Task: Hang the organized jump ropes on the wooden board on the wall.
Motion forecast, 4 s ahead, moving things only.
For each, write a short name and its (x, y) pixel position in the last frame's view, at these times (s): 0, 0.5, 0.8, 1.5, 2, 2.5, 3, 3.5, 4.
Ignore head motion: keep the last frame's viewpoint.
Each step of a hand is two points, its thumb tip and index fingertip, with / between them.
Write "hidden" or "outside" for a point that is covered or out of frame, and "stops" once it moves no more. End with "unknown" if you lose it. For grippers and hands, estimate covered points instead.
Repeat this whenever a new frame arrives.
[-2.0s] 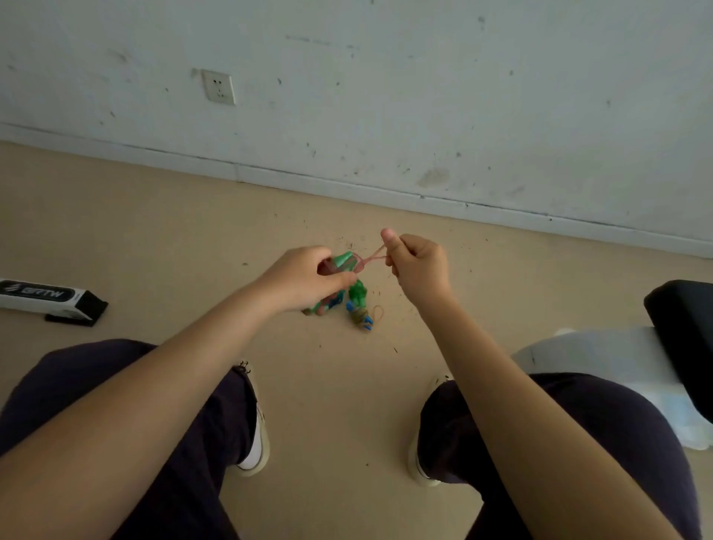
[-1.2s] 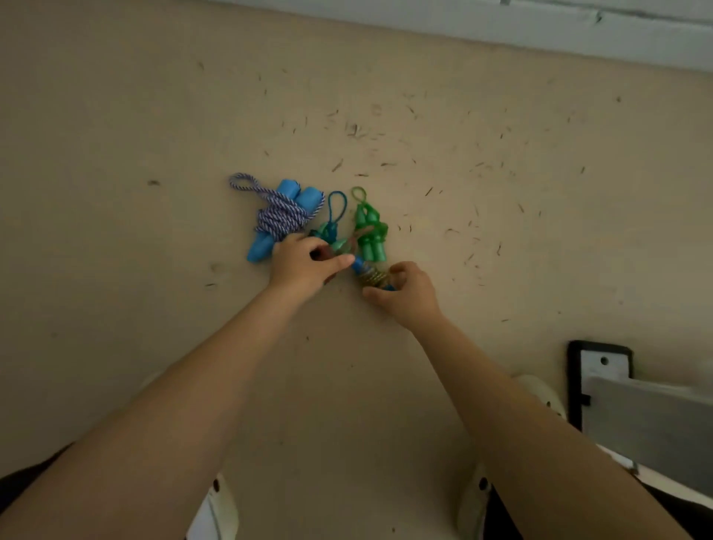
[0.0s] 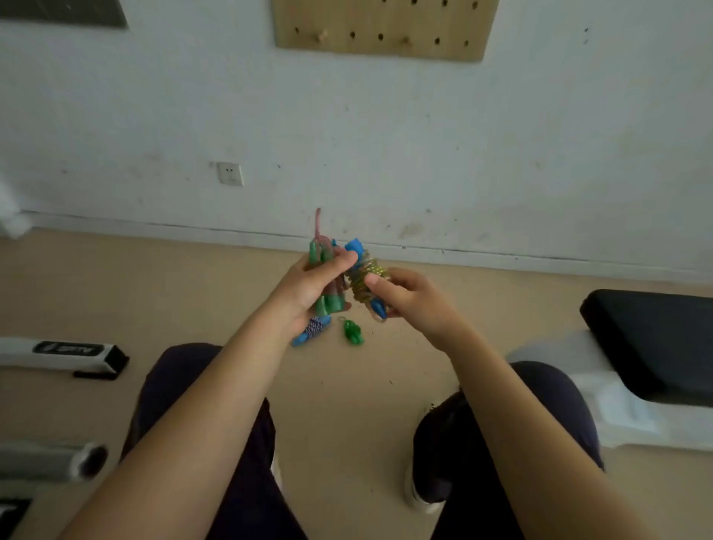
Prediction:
pink jump rope with green handles: (324, 276) (306, 237) (319, 239) outside outside outside outside outside outside
teal blue jump rope: (339, 256) (314, 228) (321, 250) outside outside outside outside outside outside
yellow jump rope with blue handles: (367, 278) (342, 231) (358, 224) outside outside outside outside outside outside
left hand: (360, 256)/(353, 259) (338, 223)/(331, 227) (340, 233)/(333, 235) outside outside outside outside outside outside
right hand: (365, 273)/(366, 294) (376, 272)/(378, 269) (373, 218)/(374, 223) outside outside outside outside outside outside

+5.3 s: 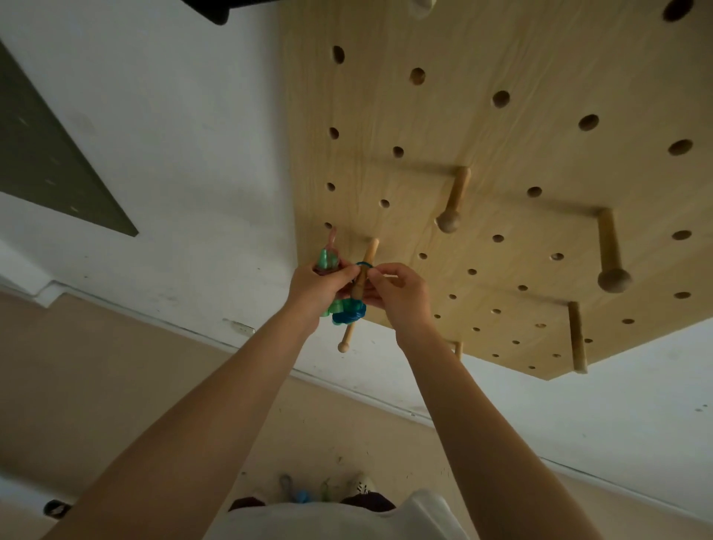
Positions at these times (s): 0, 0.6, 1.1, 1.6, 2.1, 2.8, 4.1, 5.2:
pink jump rope with green handles: (328, 273) (324, 289) (350, 331) (346, 337) (355, 328) (359, 319) hidden hidden
purple-white striped jump rope with blue handles: (300, 494) (300, 494) (300, 494) (300, 494) (300, 494) (300, 494) (300, 494) (307, 510)
green jump rope: (325, 492) (325, 492) (325, 492) (325, 492) (325, 492) (325, 492) (325, 492) (352, 524)
left hand: (358, 269)/(353, 270) (349, 262)/(348, 259) (352, 293)/(352, 296) (352, 297)/(351, 302) (354, 291)/(354, 281) (360, 261)/(359, 258) (305, 515)/(296, 486) (313, 524)/(314, 494)
right hand: (371, 275)/(371, 275) (346, 260)/(351, 260) (360, 290)/(352, 286) (368, 306)/(363, 306) (370, 288)/(368, 296) (371, 259)/(373, 267) (327, 507)/(339, 498) (329, 523)/(331, 518)

